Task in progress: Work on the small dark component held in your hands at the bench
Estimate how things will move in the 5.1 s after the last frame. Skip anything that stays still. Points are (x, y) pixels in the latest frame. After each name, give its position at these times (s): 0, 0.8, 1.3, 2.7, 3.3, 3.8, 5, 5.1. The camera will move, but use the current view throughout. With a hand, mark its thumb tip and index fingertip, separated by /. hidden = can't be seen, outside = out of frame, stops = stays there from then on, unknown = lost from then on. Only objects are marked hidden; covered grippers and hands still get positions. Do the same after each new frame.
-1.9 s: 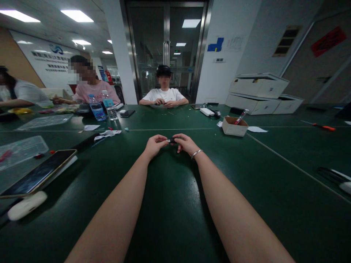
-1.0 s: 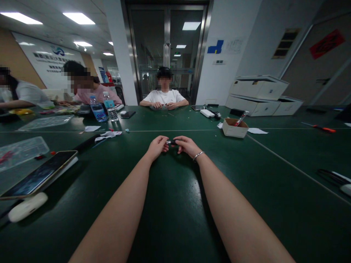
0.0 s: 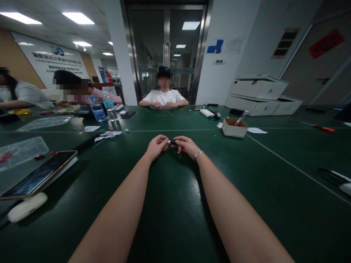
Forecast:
left hand: (169, 140)/(168, 140) (170, 142)/(169, 141) (170, 140)/(168, 141) (168, 140)/(167, 146) (167, 138)/(166, 148) (167, 137)/(166, 148) (169, 140)/(169, 140) (169, 141)/(169, 141)

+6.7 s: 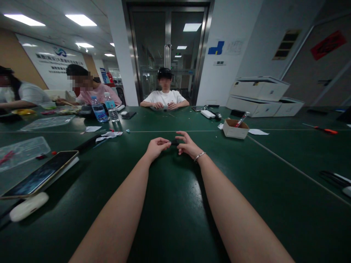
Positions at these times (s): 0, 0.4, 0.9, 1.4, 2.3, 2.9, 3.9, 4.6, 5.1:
left hand: (172, 145)/(169, 143) (172, 145)/(169, 143) (172, 143)/(169, 143) (171, 145)/(169, 141) (171, 142)/(169, 141) (167, 137)/(167, 144) (168, 139)/(168, 150) (170, 142)/(169, 140) (170, 143)/(170, 141)
right hand: (175, 145)/(176, 134) (176, 141)/(176, 137) (176, 143)/(174, 140) (177, 142)/(175, 141) (176, 142)/(175, 141) (179, 140)/(177, 139) (175, 143)/(174, 140) stops

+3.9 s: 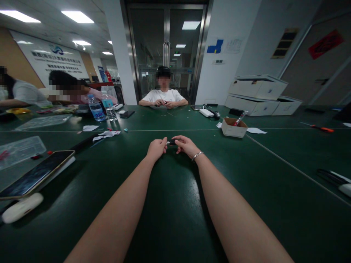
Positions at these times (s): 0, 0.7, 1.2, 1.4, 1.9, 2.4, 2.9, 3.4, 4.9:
left hand: (167, 138)/(166, 149) (168, 141)/(168, 139) (168, 141)/(168, 140) (169, 143)/(169, 140) (167, 140)/(170, 141) (166, 140)/(169, 141) (167, 140)/(170, 140) stops
right hand: (173, 142)/(172, 139) (174, 141)/(173, 140) (174, 141)/(173, 140) (174, 142)/(173, 140) (173, 142)/(172, 140) (173, 142)/(172, 140) (174, 142)/(173, 140) (174, 139)/(174, 141) (175, 141)/(177, 133)

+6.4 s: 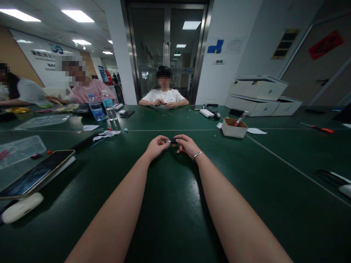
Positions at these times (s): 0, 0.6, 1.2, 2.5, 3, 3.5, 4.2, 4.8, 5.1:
left hand: (170, 144)/(169, 141) (170, 144)/(168, 140) (167, 139)/(167, 143) (166, 137)/(166, 147) (166, 137)/(165, 149) (167, 139)/(167, 146) (167, 137)/(167, 146) (168, 141)/(169, 145) (170, 144)/(169, 140)

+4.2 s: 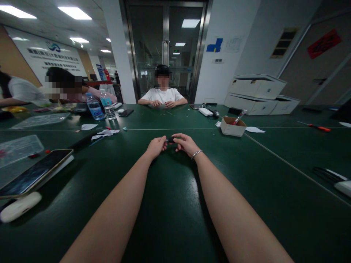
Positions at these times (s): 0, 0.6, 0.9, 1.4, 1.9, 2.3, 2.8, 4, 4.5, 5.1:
left hand: (166, 136)/(167, 145) (167, 140)/(168, 143) (169, 143)/(168, 139) (166, 136)/(167, 138) (167, 138)/(166, 136) (169, 142)/(167, 137) (168, 140)/(168, 139) stops

